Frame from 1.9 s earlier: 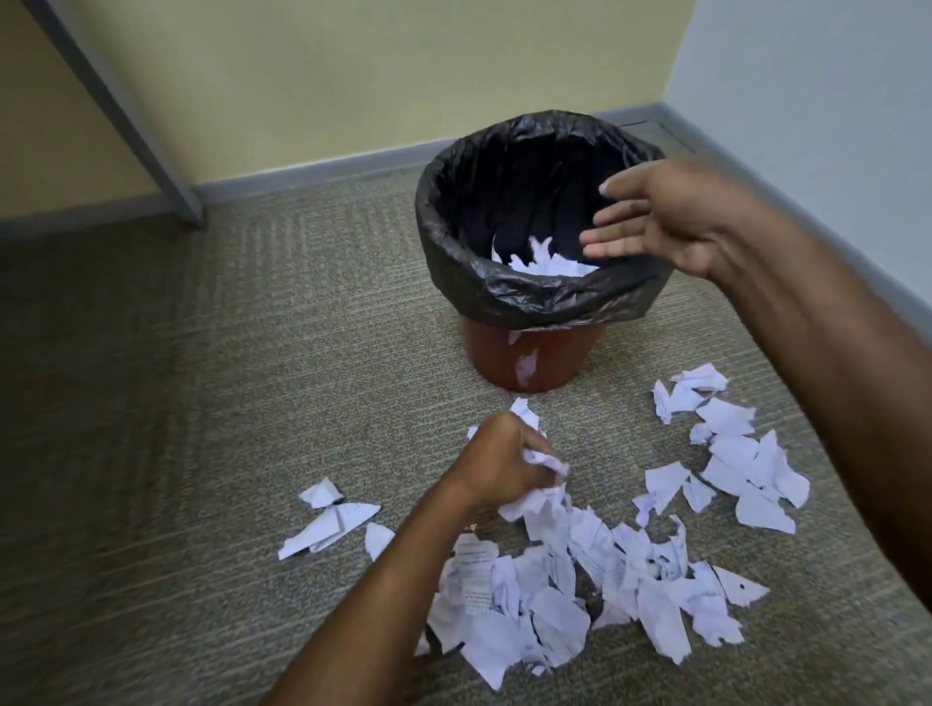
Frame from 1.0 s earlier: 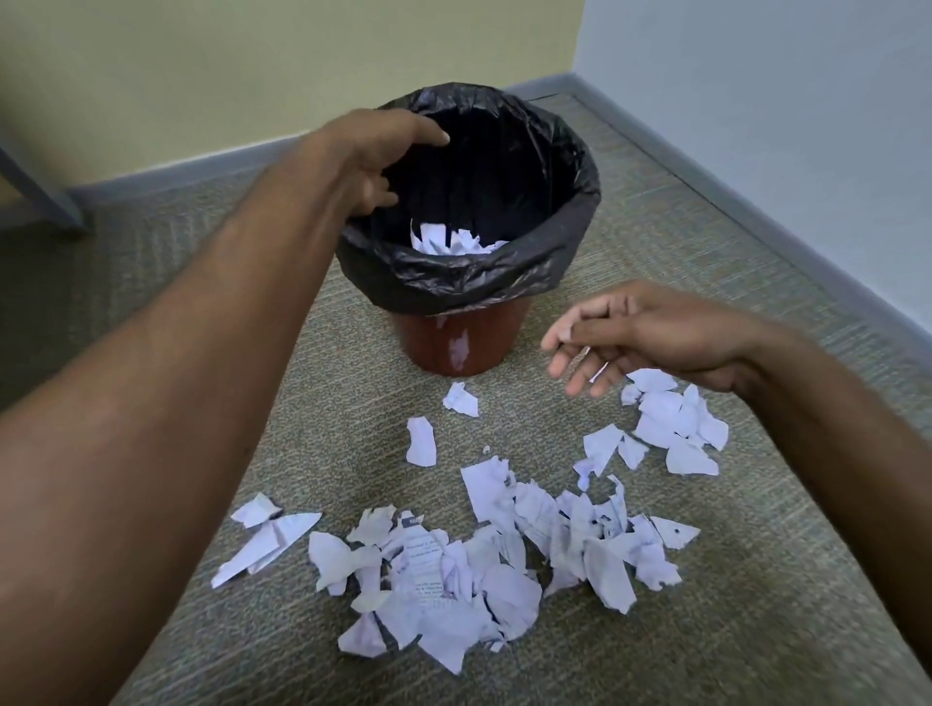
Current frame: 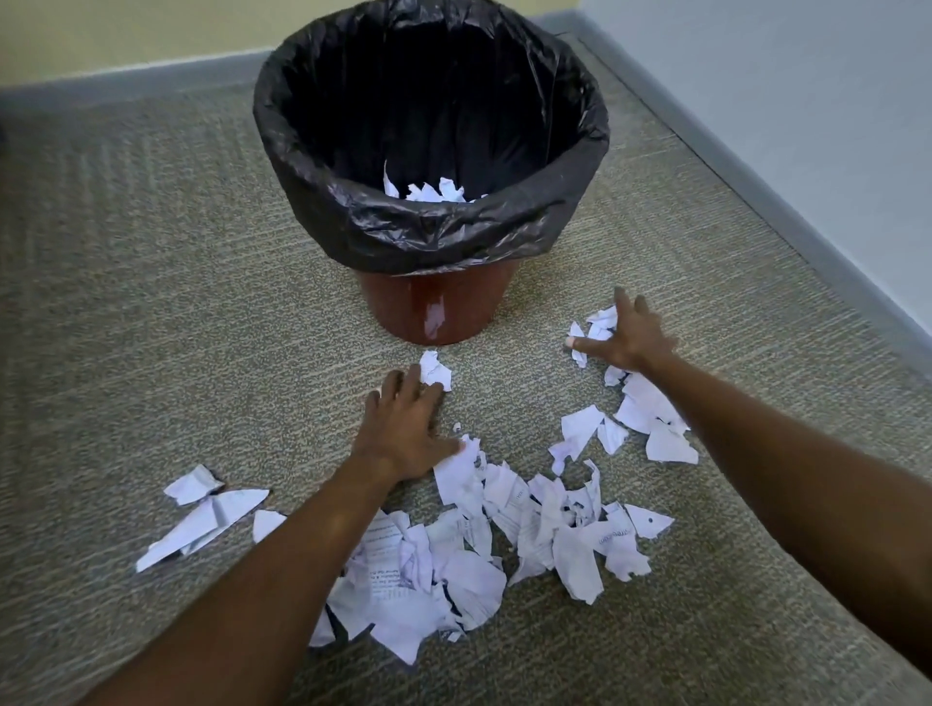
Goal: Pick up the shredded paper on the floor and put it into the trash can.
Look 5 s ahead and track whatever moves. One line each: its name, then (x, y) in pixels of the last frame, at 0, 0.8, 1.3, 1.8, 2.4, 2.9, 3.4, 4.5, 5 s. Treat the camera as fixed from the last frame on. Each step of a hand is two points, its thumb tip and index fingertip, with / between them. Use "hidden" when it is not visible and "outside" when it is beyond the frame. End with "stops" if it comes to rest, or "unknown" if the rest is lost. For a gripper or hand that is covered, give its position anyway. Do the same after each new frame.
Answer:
handful of torn white paper: (633, 381) (661, 409) (630, 430) (593, 412) (474, 19) hidden hidden hidden hidden
handful of torn white paper: (469, 477) (515, 497) (512, 495) (493, 476) (465, 485) (475, 406) (385, 13) hidden hidden
handful of torn white paper: hidden hidden hidden hidden (573, 442) (573, 442) (573, 442) (578, 447) (566, 510)
handful of torn white paper: hidden hidden hidden hidden hidden hidden (418, 432) (447, 388) (472, 469)
left hand: (466, 440)/(441, 382) (507, 529)/(512, 451) (479, 486)/(494, 473) (459, 481)/(456, 486) (443, 479)/(444, 476) (464, 415)/(452, 425) (379, 71)/(391, 60) (475, 442)/(473, 377) (505, 541)/(492, 460)
right hand: (563, 344)/(613, 293) (614, 426)/(641, 375) (631, 415)/(621, 416) (554, 379)/(550, 370) (487, 70)/(496, 66) (588, 11)/(569, 18) (615, 266)/(604, 257) (530, 424)/(546, 377) (546, 554)/(540, 458)

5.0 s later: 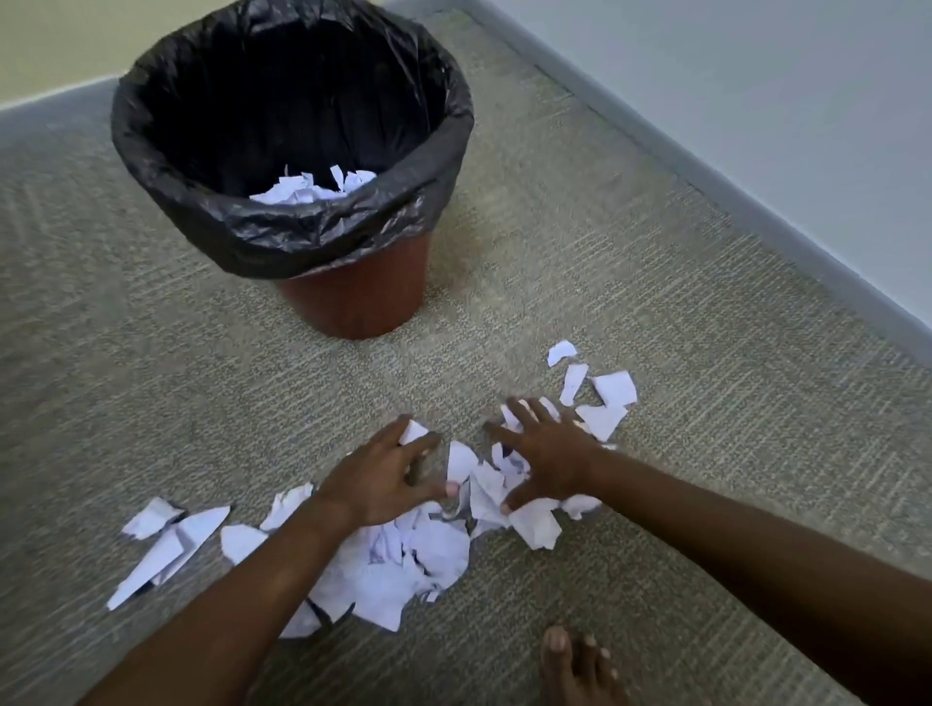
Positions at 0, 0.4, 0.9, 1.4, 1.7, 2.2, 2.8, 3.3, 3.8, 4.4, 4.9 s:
handful of torn white paper: (510, 463) (499, 485) (514, 425) (394, 52) (317, 118) hidden hidden hidden hidden hidden hidden
handful of torn white paper: (415, 444) (428, 494) (424, 487) (300, 228) (234, 90) hidden hidden hidden hidden hidden hidden
handful of torn white paper: hidden hidden hidden (588, 421) (588, 421) (588, 421) (563, 375) (579, 451) (528, 487) (518, 444) (382, 240)
handful of torn white paper: hidden hidden hidden (483, 503) (483, 503) (483, 503) (488, 477) (483, 465) (483, 493) (447, 440) (332, 305)
left hand: (456, 502)/(439, 434) (408, 510)/(442, 475) (420, 483)/(429, 469) (298, 234)/(297, 203) (217, 3)/(233, 53) (422, 316)/(418, 343) (553, 560)/(505, 488) (496, 492)/(507, 480) (481, 486)/(491, 481) (454, 428)/(446, 406) (371, 291)/(363, 253)
right hand: (503, 507)/(487, 422) (522, 463)/(492, 441) (505, 416)/(504, 393) (386, 82)/(391, 61) (314, 5)/(337, 46) (563, 199)/(563, 202) (539, 377)/(549, 346) (557, 479)/(577, 421) (547, 503)/(528, 466) (500, 425)/(503, 426) (425, 224)/(413, 211)

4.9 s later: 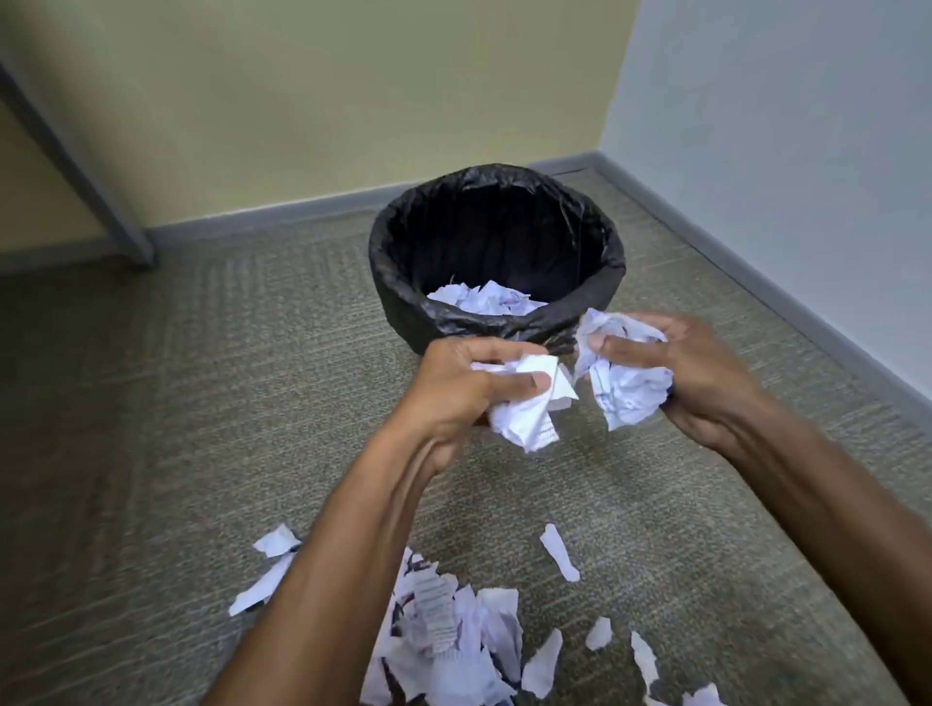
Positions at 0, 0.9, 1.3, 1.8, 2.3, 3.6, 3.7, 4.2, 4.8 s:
handful of torn white paper: (677, 690) (677, 690) (677, 690) outside (644, 625) (610, 384) (590, 329) (520, 262) hidden
handful of torn white paper: hidden (559, 552) (559, 552) (559, 552) (568, 566) (538, 432) (525, 369) hidden hidden
left hand: (542, 392)/(541, 361) (434, 145)/(468, 208) (590, 518)/(570, 483) (532, 669)/(576, 593) (565, 621)/(582, 552) (550, 434)/(545, 436) (525, 356)/(526, 360) (480, 223)/(458, 220) (336, 570)/(338, 490)
right hand: (591, 348)/(582, 336) (601, 187)/(576, 212) (638, 457)/(642, 433) outside/(668, 644) (633, 658)/(637, 590) (584, 378)/(581, 357) (563, 318)/(562, 294) (534, 233)/(535, 216) (448, 564)/(436, 514)

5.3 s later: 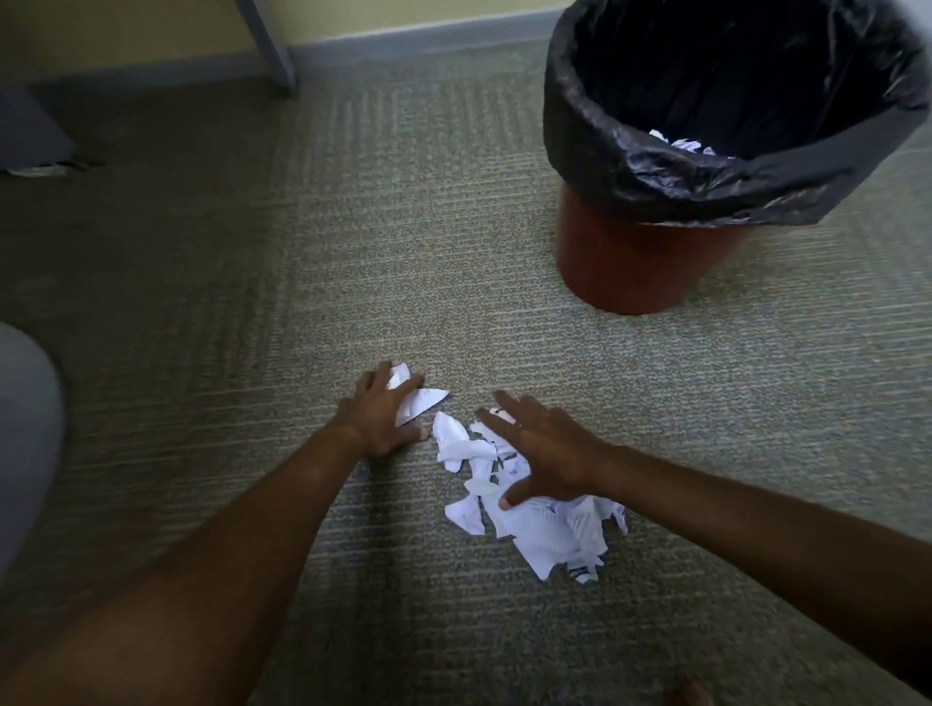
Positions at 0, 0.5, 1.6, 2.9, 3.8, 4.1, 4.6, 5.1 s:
handful of torn white paper: (414, 396) (442, 427) (721, 0) hidden hidden hidden hidden hidden
handful of torn white paper: (517, 463) (536, 461) (831, 58) hidden hidden hidden hidden hidden
handful of torn white paper: hidden hidden (525, 425) (522, 437) (527, 436) (559, 446) (679, 279) outside
handful of torn white paper: hidden hidden (624, 489) (574, 489) (576, 493) (600, 474) (681, 314) outside
left hand: (425, 430)/(416, 374) (416, 415)/(437, 405) (699, 24)/(688, 2) (478, 501)/(528, 438) (509, 452)/(516, 446) (529, 448)/(528, 434) (607, 315)/(599, 306) (763, 32)/(731, 45)
right hand: (502, 503)/(479, 409) (561, 466)/(528, 447) (801, 72)/(821, 38) (594, 562)/(560, 467) (610, 518)/(598, 507) (599, 463)/(595, 455) (651, 303)/(646, 296) outside

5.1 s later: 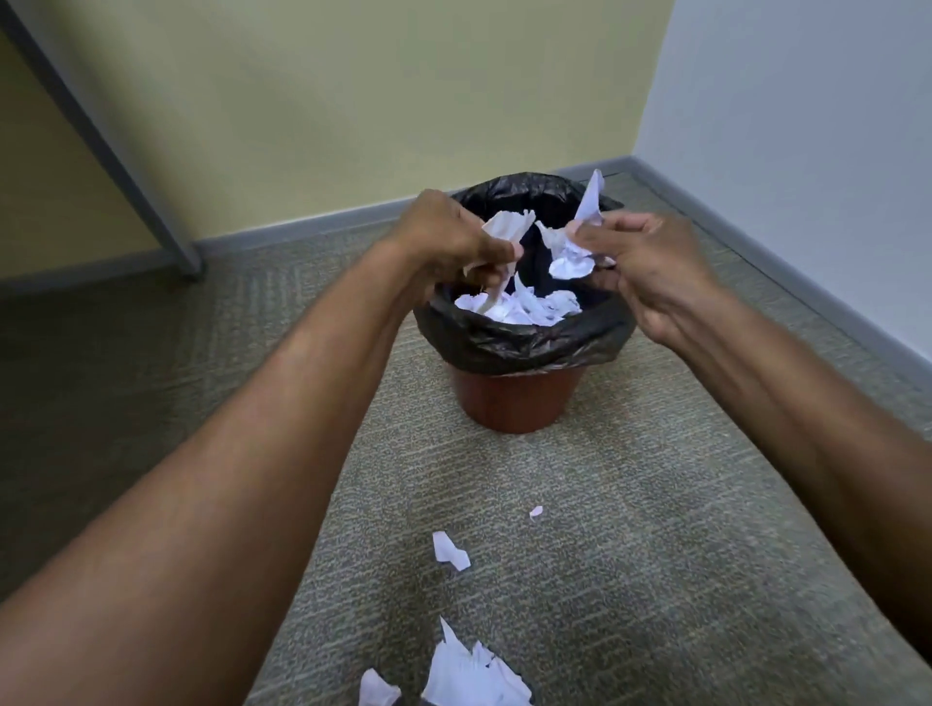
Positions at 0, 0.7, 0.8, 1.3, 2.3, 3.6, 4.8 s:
small white paper scrap: (450, 550) (450, 550) (450, 550) (449, 559) (460, 686) (476, 275) hidden
handful of torn white paper: (473, 673) (473, 673) (473, 673) (473, 673) (483, 674) (549, 234) hidden
small white paper scrap: (377, 689) (377, 689) (377, 689) (377, 689) (377, 689) (377, 689) (396, 554)
left hand: (521, 259)/(504, 268) (454, 226)/(448, 247) (413, 277)/(413, 317) (451, 589)/(461, 546) (459, 682)/(457, 677) (505, 230)/(485, 186) (394, 589)/(388, 599)
right hand: (561, 234)/(567, 234) (554, 267)/(543, 280) (508, 372)/(504, 378) (526, 541)/(531, 499) (517, 674)/(508, 670) (527, 244)/(540, 238) (544, 284)/(534, 286)

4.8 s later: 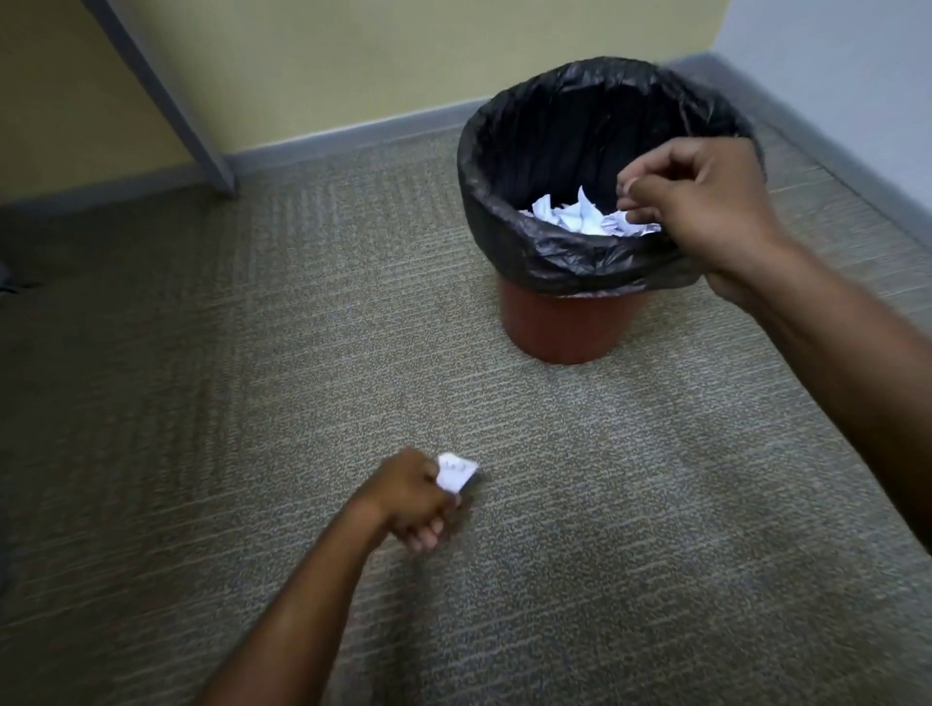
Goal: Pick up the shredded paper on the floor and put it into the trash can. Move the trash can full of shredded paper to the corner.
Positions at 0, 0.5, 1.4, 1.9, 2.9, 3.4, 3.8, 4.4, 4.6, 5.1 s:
red trash can with black liner: (590, 215) (590, 215) (593, 217) (591, 222) hidden hidden hidden hidden hidden outside
small white paper scrap: (454, 472) (623, 138) hidden hidden hidden hidden hidden hidden hidden hidden
left hand: (448, 504)/(441, 513) (582, 154)/(567, 143) (464, 156)/(475, 161) (455, 147)/(465, 148) unknown
right hand: (632, 183)/(622, 185) (754, 122)/(734, 124) (738, 179)/(748, 188) (745, 170)/(747, 177) unknown

